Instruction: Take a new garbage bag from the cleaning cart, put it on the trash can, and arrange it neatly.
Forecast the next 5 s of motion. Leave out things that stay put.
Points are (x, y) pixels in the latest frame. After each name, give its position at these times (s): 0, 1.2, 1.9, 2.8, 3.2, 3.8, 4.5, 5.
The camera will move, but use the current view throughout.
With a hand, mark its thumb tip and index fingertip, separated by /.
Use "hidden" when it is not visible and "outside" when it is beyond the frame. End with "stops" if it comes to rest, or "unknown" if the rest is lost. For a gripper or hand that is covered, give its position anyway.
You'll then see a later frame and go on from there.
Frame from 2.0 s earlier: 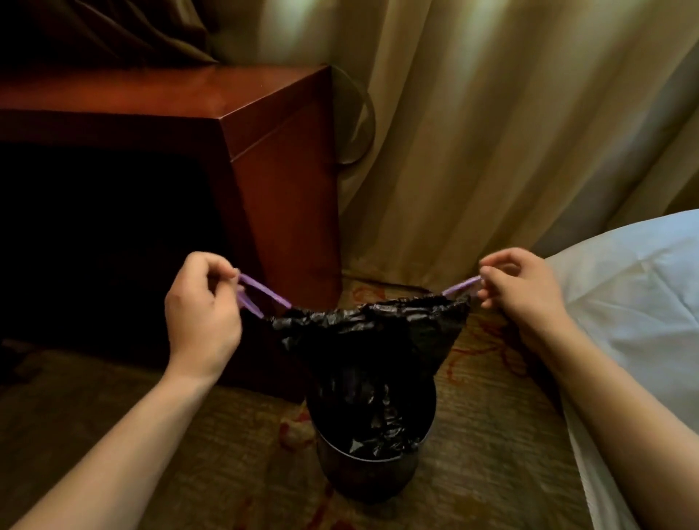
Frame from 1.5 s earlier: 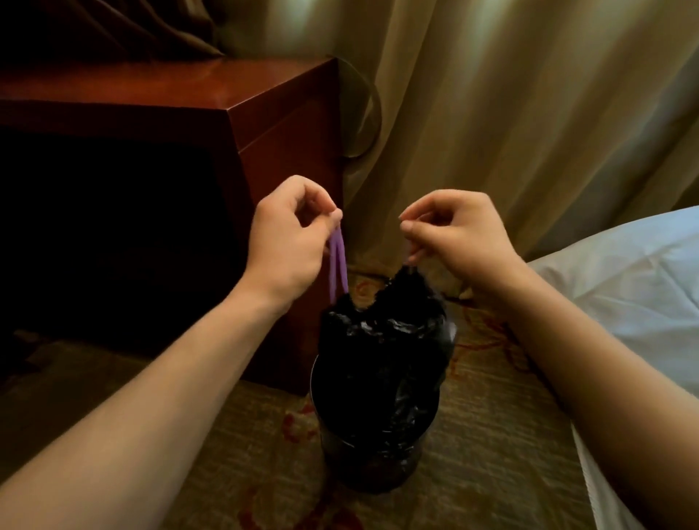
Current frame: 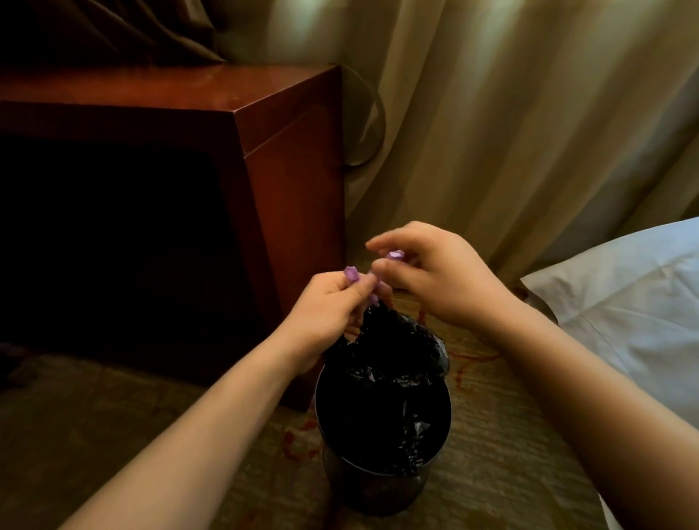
black garbage bag with purple drawstrings: (388, 377) (382, 378) (384, 391) (389, 414) (386, 411) (381, 418) (381, 406) (396, 335)
left hand: (373, 276)/(390, 301) (352, 298)/(353, 287) (326, 356)/(327, 359) (395, 391)/(405, 327) (384, 362)/(386, 353) (367, 376)/(379, 362) (384, 362)/(392, 339) (400, 236)/(398, 229)
right hand: (372, 260)/(363, 244) (360, 279)/(362, 272) (461, 306)/(465, 303) (406, 396)/(416, 352) (407, 371)/(406, 354) (393, 388)/(387, 376) (400, 362)/(391, 338) (420, 267)/(409, 242)

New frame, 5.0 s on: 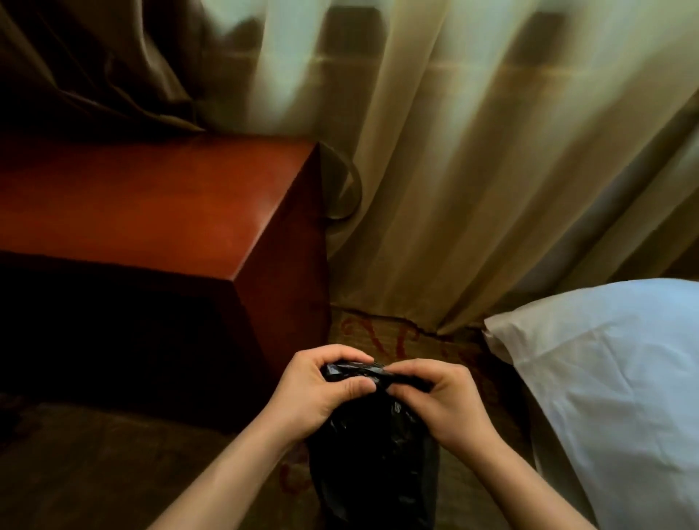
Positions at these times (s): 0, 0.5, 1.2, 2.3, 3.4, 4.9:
black garbage bag with purple drawstrings: (374, 450) (354, 256) hidden hidden hidden hidden
left hand: (374, 382)/(373, 364) outside unknown
right hand: (392, 387)/(382, 369) outside unknown

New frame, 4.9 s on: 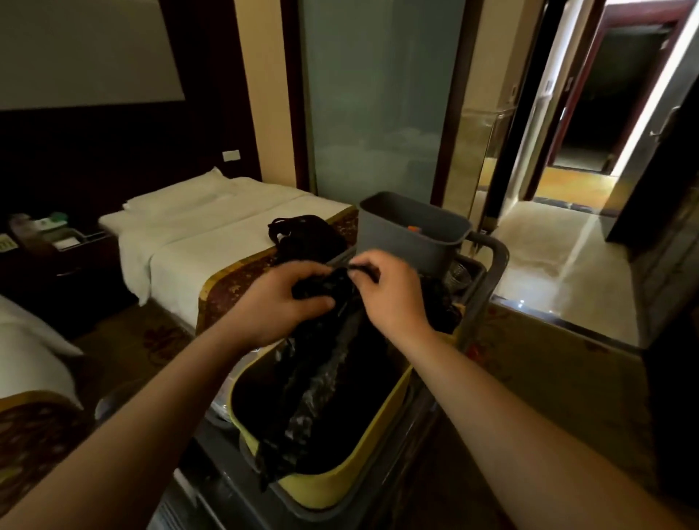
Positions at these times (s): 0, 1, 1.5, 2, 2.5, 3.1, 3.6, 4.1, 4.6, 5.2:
black garbage bag with purple drawstrings: (328, 377) (326, 402) (330, 399) (345, 389) (344, 393) (329, 395) (319, 391) (319, 391) (319, 391) hidden
crumpled black garbage bag: (358, 286) (358, 286) (358, 286) (358, 286) (351, 284) (338, 283) (285, 292) outside hidden hidden
left hand: (333, 298)/(338, 274) (331, 405)/(321, 339) (351, 381)/(311, 334) (354, 364)/(311, 327) (345, 345)/(299, 320) (326, 351)/(272, 338) (294, 340)/(285, 334) outside unknown
right hand: (351, 269)/(347, 266) (331, 386)/(330, 342) (349, 372)/(345, 334) (360, 342)/(355, 319) (362, 296)/(355, 271) (361, 264)/(351, 262) (333, 278)/(336, 254) (245, 459)/(203, 469) unknown

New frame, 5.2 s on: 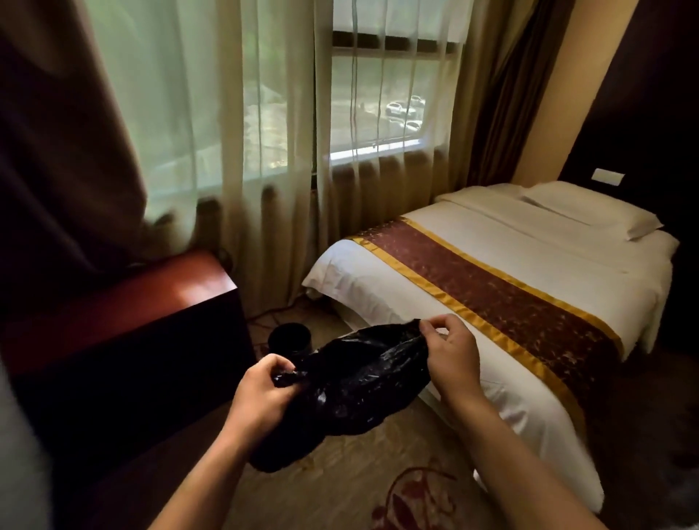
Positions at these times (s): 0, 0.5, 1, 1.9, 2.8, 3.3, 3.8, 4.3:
crumpled black garbage bag: (344, 388) (337, 307) (316, 270) (288, 233) (293, 237) (287, 275) (285, 310) (286, 325)
left hand: (309, 387)/(297, 380) (294, 315)/(298, 312) (289, 261)/(288, 257) (252, 225)/(255, 227) (267, 258)/(262, 242) (265, 288)/(252, 282) (269, 328)/(255, 316) (270, 341)/(261, 328)
right hand: (423, 318)/(420, 327) (386, 251)/(382, 252) (335, 262)/(319, 246) (300, 206)/(304, 212) (316, 228)/(309, 223) (303, 263)/(302, 261) (301, 300)/(299, 298) (300, 314)/(297, 312)

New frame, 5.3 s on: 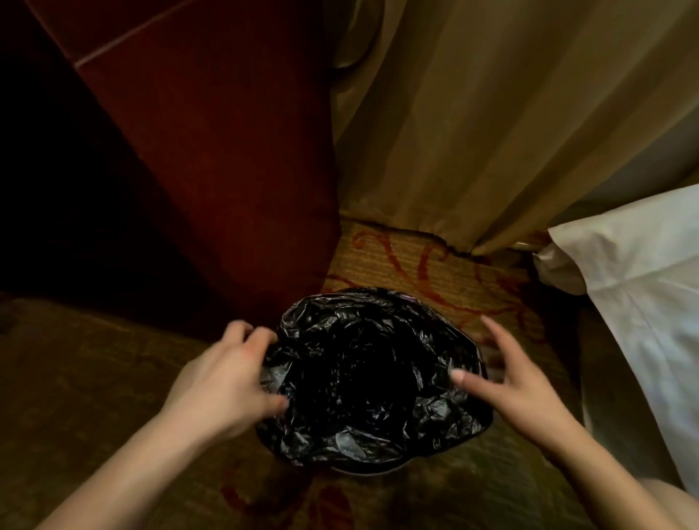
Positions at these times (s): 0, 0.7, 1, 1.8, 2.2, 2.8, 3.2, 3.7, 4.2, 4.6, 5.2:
crumpled black garbage bag: (371, 377) (381, 358) (383, 378) (386, 389) (382, 389) (384, 412) (378, 390) (378, 383) (376, 393) (376, 401) (385, 408)
left hand: (294, 397)/(281, 322) (329, 452)/(313, 325) (341, 463)/(324, 333) (333, 480)/(343, 349) (322, 490)/(344, 362) (335, 377)/(306, 323) (330, 363)/(302, 319) (334, 350)/(307, 308) (334, 340)/(313, 308) (327, 326)/(314, 309) (352, 401)/(316, 348)
right hand: (449, 369)/(478, 310) (333, 408)/(326, 371) (386, 490)/(375, 459) (447, 384)/(445, 367) (447, 389)/(446, 380) (451, 492)/(432, 447) (457, 401)/(458, 391) (419, 314)/(428, 333) (439, 328)/(434, 301) (395, 314)/(398, 322) (459, 454)/(440, 370)

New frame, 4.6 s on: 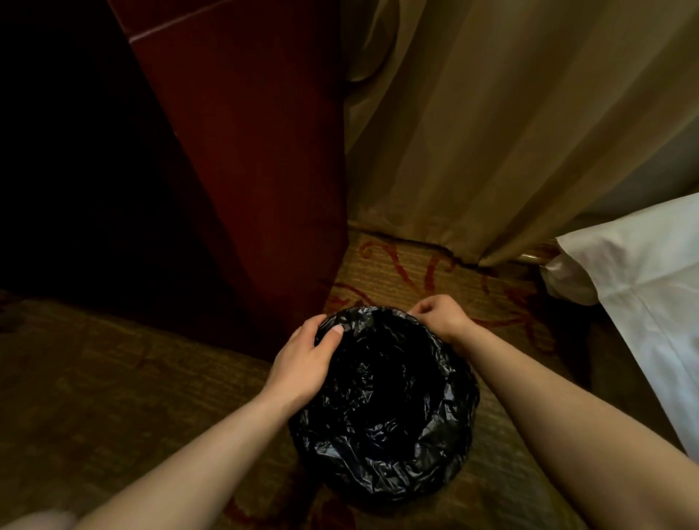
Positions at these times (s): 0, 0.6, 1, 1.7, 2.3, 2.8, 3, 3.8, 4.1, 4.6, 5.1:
crumpled black garbage bag: (384, 402) (395, 405) (394, 391) (383, 384) (390, 383) (385, 385) stops
left hand: (338, 322)/(324, 308) (363, 397)/(326, 344) (359, 398)/(325, 346) (357, 398)/(324, 348) (355, 395)/(325, 349) (355, 396)/(323, 348) (355, 394)/(324, 347) (358, 396)/(325, 346) (358, 397)/(326, 346) stops
right hand: (404, 316)/(407, 324) (473, 453)/(451, 372) (483, 398)/(483, 402) (464, 391)/(464, 385) (488, 405)/(470, 389) (468, 382)/(476, 382) (454, 378)/(465, 369) (455, 395)/(448, 393) (449, 412)/(441, 401) (470, 398)/(481, 406) (453, 369)/(450, 382)

